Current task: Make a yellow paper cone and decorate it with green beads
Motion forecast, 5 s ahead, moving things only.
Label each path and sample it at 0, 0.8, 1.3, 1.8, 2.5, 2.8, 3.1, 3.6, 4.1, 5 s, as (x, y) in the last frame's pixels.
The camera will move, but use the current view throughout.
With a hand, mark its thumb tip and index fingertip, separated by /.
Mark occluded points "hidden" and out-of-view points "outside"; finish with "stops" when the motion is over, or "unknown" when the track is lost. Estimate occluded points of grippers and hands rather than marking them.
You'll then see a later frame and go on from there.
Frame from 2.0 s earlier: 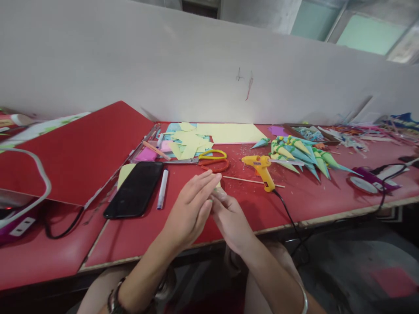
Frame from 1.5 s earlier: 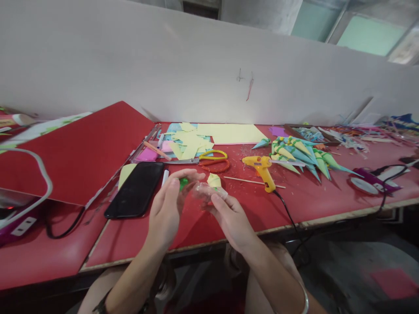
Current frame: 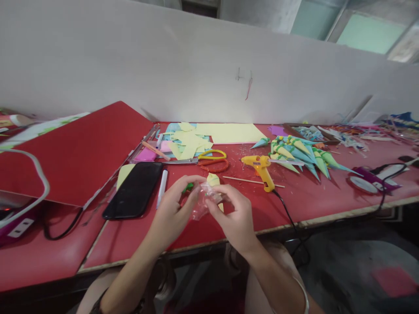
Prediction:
small clear plastic bag: (204, 201) (205, 199) (203, 193) (206, 189) (206, 191) (205, 193) (206, 193) (208, 188) (215, 191) (206, 193)
green clay ball: (190, 187) (192, 187) (191, 187) (191, 187) (190, 188) (189, 188) (191, 189) (191, 186) (187, 185) (178, 183)
left hand: (201, 189)/(206, 183) (202, 190)/(208, 182) (188, 187)/(199, 171) (205, 189)/(199, 168) (206, 189)/(203, 175) (203, 189)/(201, 178) (204, 190)/(204, 185) (204, 187)/(203, 184) (208, 200)/(220, 180) (180, 189)/(184, 173)
right hand: (209, 201)/(207, 194) (221, 187)/(215, 189) (221, 186)/(216, 188) (222, 185)/(219, 186) (222, 184)/(223, 186) (220, 186)/(221, 186) (217, 188)/(218, 189) (220, 186)/(223, 188) (213, 190)/(215, 195) (220, 192)/(223, 195)

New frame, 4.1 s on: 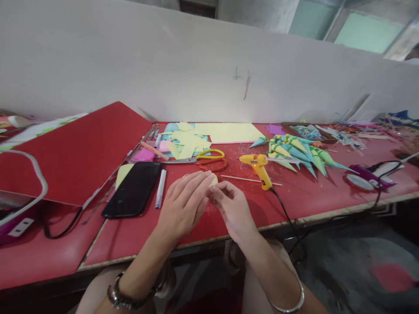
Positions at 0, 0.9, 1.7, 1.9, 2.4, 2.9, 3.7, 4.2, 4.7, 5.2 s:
small clear plastic bag: (212, 189) (203, 192) (220, 185) (220, 185) (220, 186) (219, 187) (195, 212) (205, 200) (204, 197) (210, 197)
green clay ball: (185, 184) (175, 182) (198, 190) (198, 199) (192, 225) (187, 229) (174, 204) (179, 212) (163, 197) (193, 210)
left hand: (206, 198)/(216, 179) (177, 188)/(181, 172) (194, 195)/(202, 173) (200, 201)/(204, 202) (193, 216)/(190, 227) (189, 231)/(192, 236) (174, 192)/(178, 203) (197, 203)/(184, 210) (175, 187)/(173, 200) (199, 200)/(195, 213)
right hand: (209, 188)/(212, 194) (217, 191)/(220, 193) (231, 186)/(232, 189) (230, 186)/(232, 189) (230, 188)/(232, 189) (230, 188)/(232, 189) (218, 211)/(218, 214) (213, 196)/(205, 204) (219, 193)/(209, 193) (214, 197)/(204, 197)

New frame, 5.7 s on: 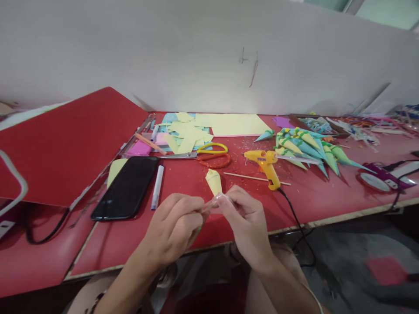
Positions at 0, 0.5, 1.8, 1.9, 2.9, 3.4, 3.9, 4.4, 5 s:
small clear plastic bag: (212, 204) (213, 201) (190, 207) (190, 208) (182, 137) hidden hidden hidden hidden
green clay ball: (192, 218) (191, 219) (156, 203) (159, 205) hidden hidden hidden hidden hidden
left hand: (200, 211)/(200, 228) (199, 206)/(207, 201) (144, 190)/(180, 199) (159, 195)/(189, 199) (155, 173)/(153, 168) (180, 178)/(188, 169) unknown
right hand: (218, 197)/(217, 218) (220, 197)/(211, 210) (200, 217)/(184, 221) (201, 218)/(184, 222) (194, 140)/(194, 134) (169, 187)/(163, 160) (165, 205)/(158, 167) (153, 229)/(160, 175) (156, 233)/(169, 173)

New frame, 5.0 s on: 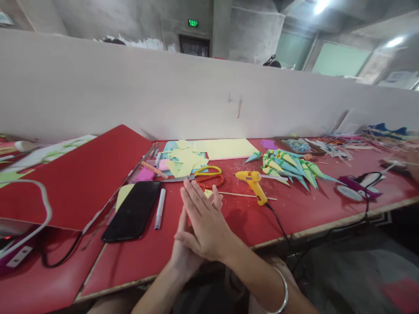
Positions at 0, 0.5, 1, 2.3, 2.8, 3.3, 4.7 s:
green clay ball: hidden hidden hidden (189, 225) (195, 220) (198, 211) hidden
right hand: (165, 244)/(176, 194) (175, 231)/(182, 187) (173, 233)/(171, 196) (175, 232)/(176, 196) (187, 221)/(180, 208) (197, 215)/(189, 208) (215, 195)/(215, 204)

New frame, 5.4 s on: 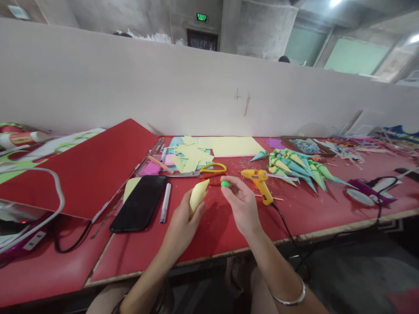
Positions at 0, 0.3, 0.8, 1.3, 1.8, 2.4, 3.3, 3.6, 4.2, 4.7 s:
green clay ball: (225, 184) (221, 183) (219, 186) (217, 187) (215, 185) (212, 186) (209, 195) (213, 202) (222, 194) (223, 194)
yellow paper cone: (198, 195) (204, 200) (204, 202) (203, 202) (201, 201) (202, 203) (202, 209) (204, 212) (207, 206) (202, 214)
left hand: (203, 202)/(200, 192) (211, 207)/(208, 202) (210, 208)/(207, 203) (211, 207)/(209, 201) (209, 207)/(209, 200) (213, 211)/(211, 216) (210, 213)/(209, 201) (210, 216)/(210, 200) (211, 215)/(208, 203) (206, 214)/(205, 208)
right hand: (222, 188)/(221, 180) (223, 187)/(221, 177) (221, 192)/(217, 182) (220, 193)/(216, 180) (217, 196)/(213, 178) (217, 197)/(211, 179) (207, 204)/(206, 191) (206, 207)/(208, 200) (215, 199)/(213, 197) (218, 199)/(215, 198)

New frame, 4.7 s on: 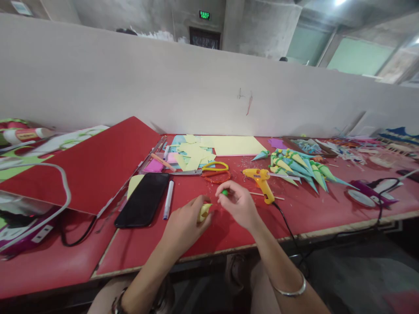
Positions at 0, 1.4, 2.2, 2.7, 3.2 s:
green clay ball: (225, 192) hidden hidden (192, 199) hidden
small green clay piece: hidden hidden (227, 185) (220, 189) (219, 202)
yellow paper cone: (205, 211) (174, 202) (174, 202) (174, 202) hidden
left hand: (208, 211)/(207, 205) (207, 203)/(207, 210) (207, 216)/(217, 219) (197, 192)/(205, 189) (189, 186)/(186, 208)
right hand: (220, 197)/(217, 195) (204, 209)/(198, 205) (229, 183)/(225, 178) (222, 187)/(216, 187) (216, 190)/(212, 199)

